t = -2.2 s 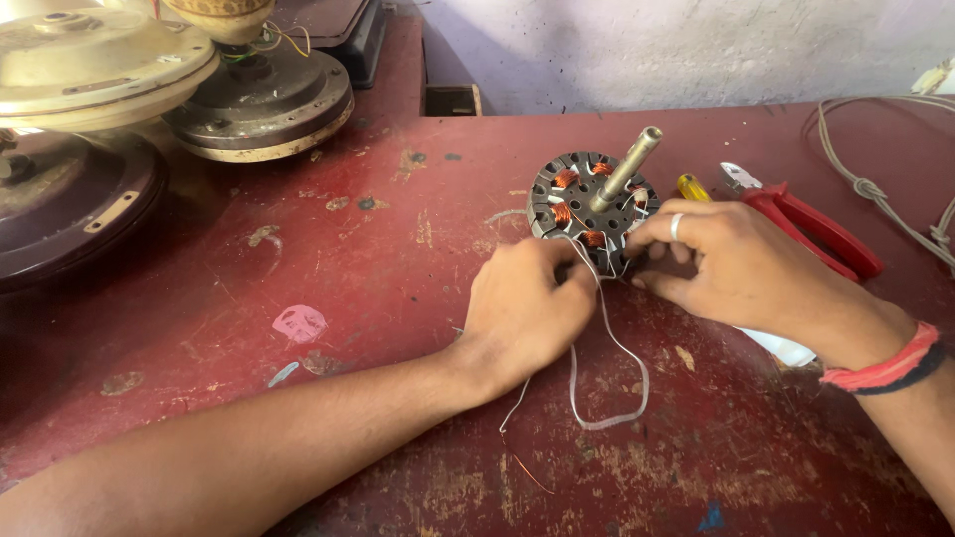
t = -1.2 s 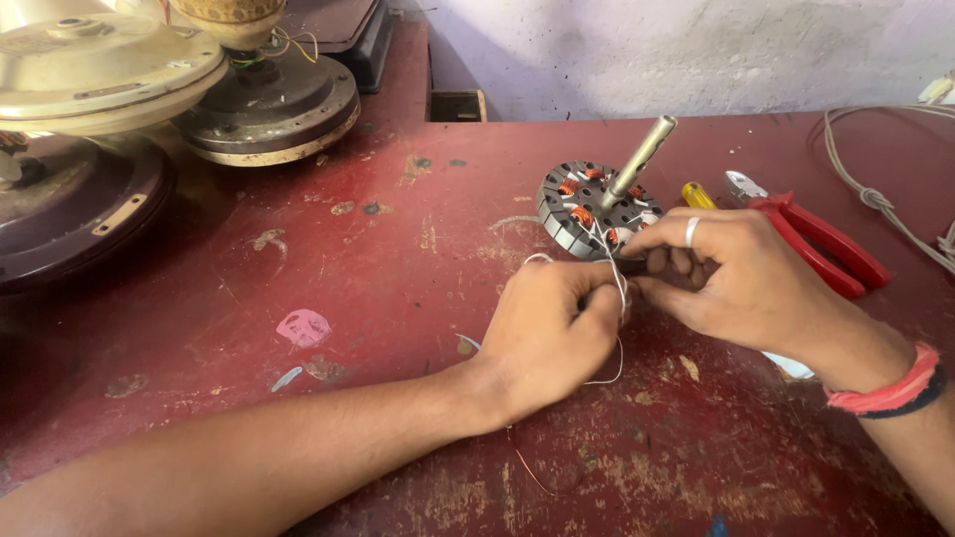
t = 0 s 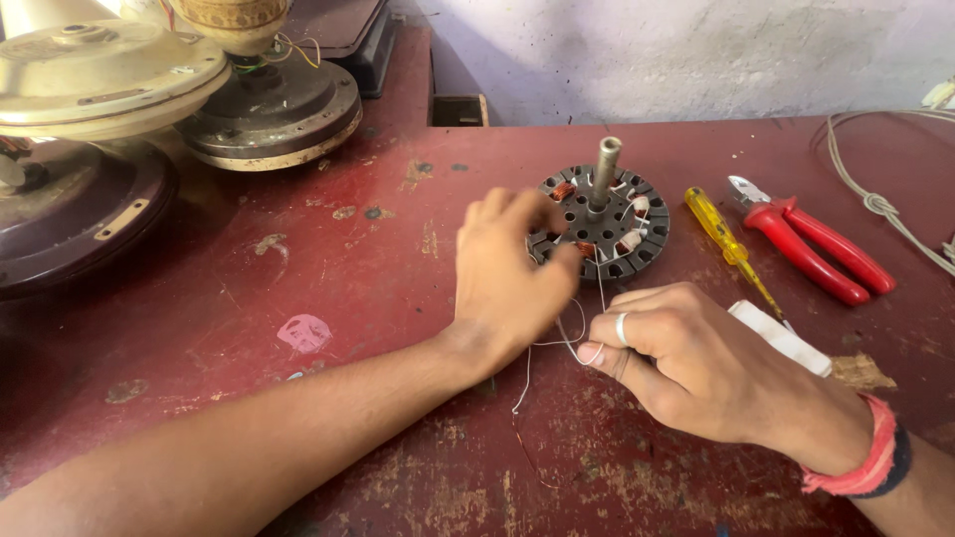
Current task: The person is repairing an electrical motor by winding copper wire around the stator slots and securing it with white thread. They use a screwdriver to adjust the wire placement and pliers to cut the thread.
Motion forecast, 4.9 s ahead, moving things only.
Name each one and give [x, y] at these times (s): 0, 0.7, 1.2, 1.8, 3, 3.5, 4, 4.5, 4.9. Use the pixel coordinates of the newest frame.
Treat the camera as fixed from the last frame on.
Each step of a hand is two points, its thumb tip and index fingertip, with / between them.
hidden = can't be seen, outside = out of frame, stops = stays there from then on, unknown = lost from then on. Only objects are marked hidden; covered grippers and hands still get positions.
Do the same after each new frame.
length of white thread: [573, 331] [581, 304] [573, 349] [603, 322] [522, 269] stops
left hand: [555, 248]/[551, 229] [580, 262]/[598, 246] [597, 255]/[588, 249] [600, 302]/[598, 296] [633, 345]/[619, 340] [657, 370]/[651, 370] [661, 371]/[650, 368] [658, 379]/[648, 379] [649, 384]/[636, 374]
right hand: [584, 358]/[613, 360] [560, 383]/[563, 378] [569, 413]/[610, 426] [665, 269]/[634, 250] [640, 270]/[616, 243] [615, 270]/[610, 249] [620, 270]/[614, 247] [627, 262]/[613, 242] [616, 266]/[610, 248]

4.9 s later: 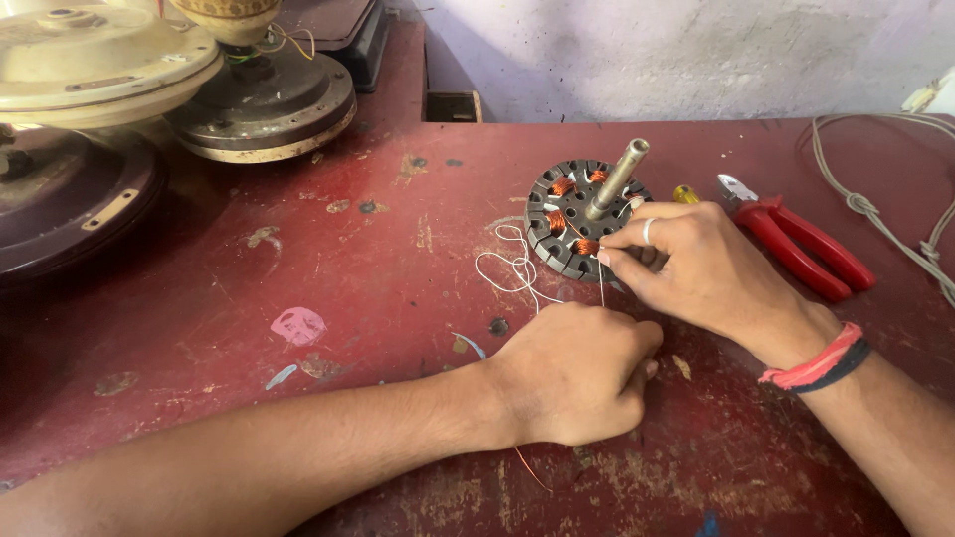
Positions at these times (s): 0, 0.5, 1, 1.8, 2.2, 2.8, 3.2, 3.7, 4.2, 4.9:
length of white thread: [519, 270] [520, 270] [520, 270] [531, 323] [534, 323] [490, 250] [490, 252] [495, 250] [500, 259] [502, 259]
left hand: [639, 378]/[626, 368] [641, 385]/[629, 376] [647, 387]/[631, 376] [574, 233]/[566, 257] [589, 240]/[576, 269] [594, 286]/[579, 288] [596, 300]/[588, 296] [598, 318]/[579, 314] [609, 318]/[589, 317] [606, 311]/[579, 320]
right hand: [608, 262]/[602, 245] [616, 258]/[602, 237] [614, 258]/[603, 240] [611, 270]/[597, 241] [596, 258]/[592, 243] [606, 250]/[594, 244] [604, 252]/[596, 249] [604, 258]/[599, 242] [599, 260]/[584, 236] [604, 252]/[591, 233]

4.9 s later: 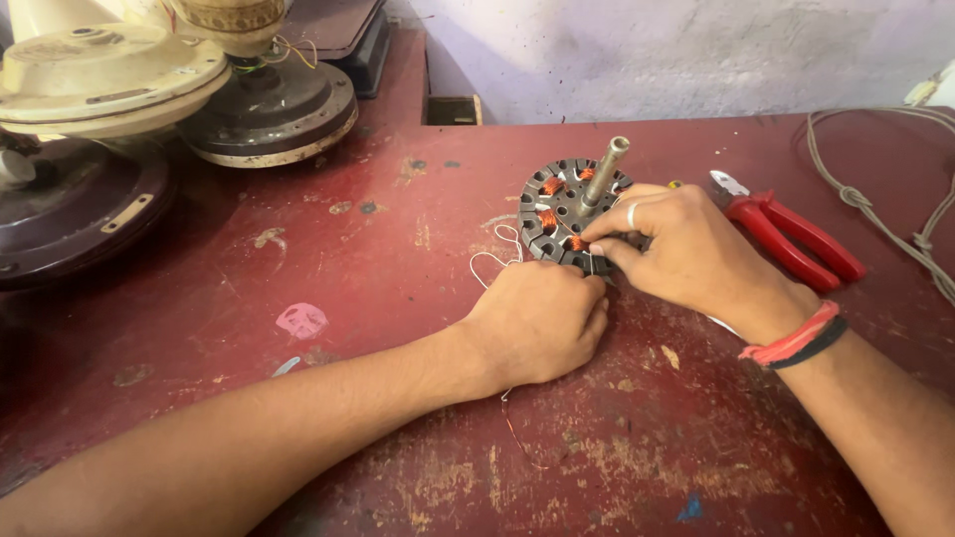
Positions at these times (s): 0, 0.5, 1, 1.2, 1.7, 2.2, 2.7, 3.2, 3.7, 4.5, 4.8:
length of white thread: [500, 257] [501, 253] [495, 254] [497, 255] [499, 261] [497, 256] [498, 261] [500, 258] [498, 260] [499, 254] [504, 372]
left hand: [602, 307]/[576, 316] [603, 299]/[576, 311] [600, 309]/[572, 318] [599, 312]/[570, 325] [607, 313]/[579, 320] [602, 316]/[574, 325] [605, 319]/[573, 333] [611, 320]/[578, 334] [607, 322]/[575, 332] [585, 303]/[570, 282] [528, 257]/[544, 229]
right hand: [600, 248]/[587, 231] [607, 252]/[591, 227] [609, 245]/[592, 233] [600, 251]/[594, 235] [595, 261]/[590, 240] [592, 261]/[599, 233] [596, 250]/[594, 231] [600, 255]/[594, 238] [593, 257]/[608, 242] [664, 180]/[648, 174] [699, 148]/[687, 152]

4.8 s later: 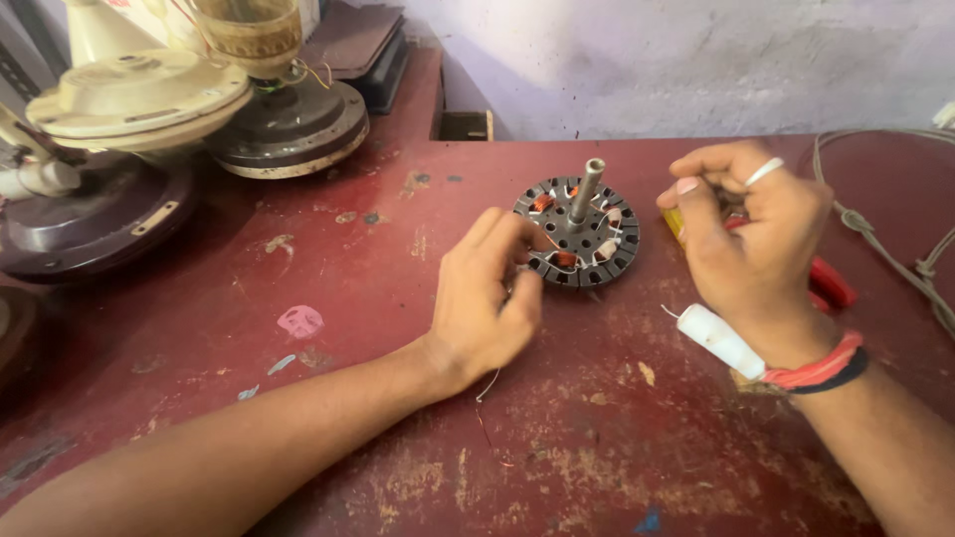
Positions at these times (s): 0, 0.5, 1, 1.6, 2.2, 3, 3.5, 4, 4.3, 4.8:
length of white thread: [491, 380] [496, 278] [476, 299] [496, 260] [484, 266] [484, 264] [506, 274] [541, 266] [542, 281] [517, 270]
short copper wire needle: [488, 436] [488, 436] [488, 436] [520, 346] [546, 275] [559, 260] [552, 261] [546, 262] [551, 277] [540, 275]
left hand: [520, 270]/[536, 244] [470, 284]/[486, 265] [448, 257]/[456, 248] [537, 301]/[544, 333] [547, 289]/[549, 305] [549, 288]/[550, 296] [492, 238]/[498, 266] [516, 235]/[522, 263] [530, 250]/[545, 274] [503, 239]/[507, 263]
right hand: [690, 169]/[679, 173] [666, 188]/[656, 189] [524, 429]/[505, 390] [574, 284]/[574, 281] [557, 270]/[542, 270] [577, 259]/[576, 251] [563, 274]/[567, 221] [570, 282]/[561, 231] [579, 276]/[572, 249] [584, 290]/[583, 270]

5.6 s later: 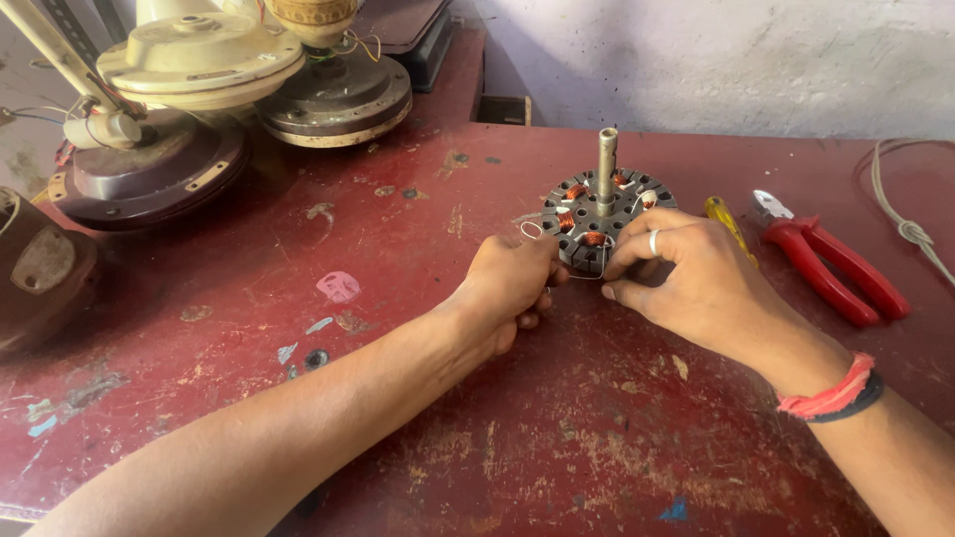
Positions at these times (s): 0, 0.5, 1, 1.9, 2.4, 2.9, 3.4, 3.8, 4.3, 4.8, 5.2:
length of white thread: [555, 257] [564, 267] [585, 275] [581, 276] [587, 278] [586, 278] [566, 267] [583, 279] [590, 276] [593, 262] [590, 265]
left hand: [550, 244]/[555, 271] [565, 238]/[570, 269] [569, 245]/[549, 273] [569, 234]/[563, 271] [567, 239]/[555, 267] [573, 227]/[557, 257] [591, 269]/[575, 269] [577, 244]/[558, 251] [593, 248]/[573, 248] [585, 255]/[576, 254] [560, 265]/[582, 245]
right hand: [614, 295]/[613, 277] [612, 291]/[614, 276] [610, 291]/[614, 276] [605, 284]/[611, 271] [617, 272]/[614, 250] [615, 266]/[616, 233] [617, 269]/[607, 242] [611, 272]/[607, 249] [623, 249]/[619, 227] stops

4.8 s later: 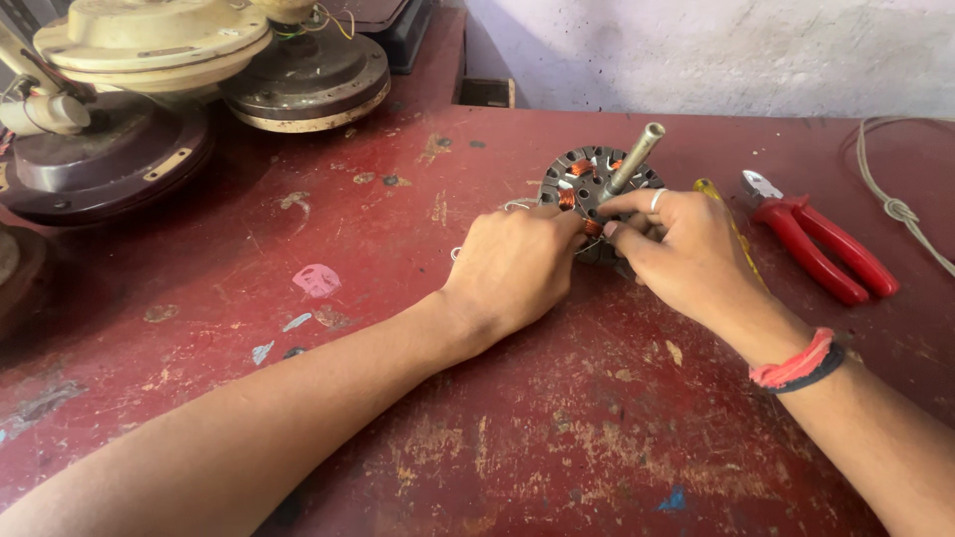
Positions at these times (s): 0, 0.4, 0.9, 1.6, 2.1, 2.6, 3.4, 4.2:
left hand: [574, 241]/[564, 240] [549, 251]/[570, 231] [562, 238]/[577, 232] [579, 239]/[563, 239] [550, 247]/[561, 239] [543, 253]/[561, 244] [562, 234]/[557, 230] [563, 240]/[570, 235]
right hand: [617, 230]/[603, 212] [613, 230]/[602, 214] [608, 230]/[596, 217] [601, 233]/[593, 211] [606, 235]/[590, 221] [603, 237]/[589, 222] stops

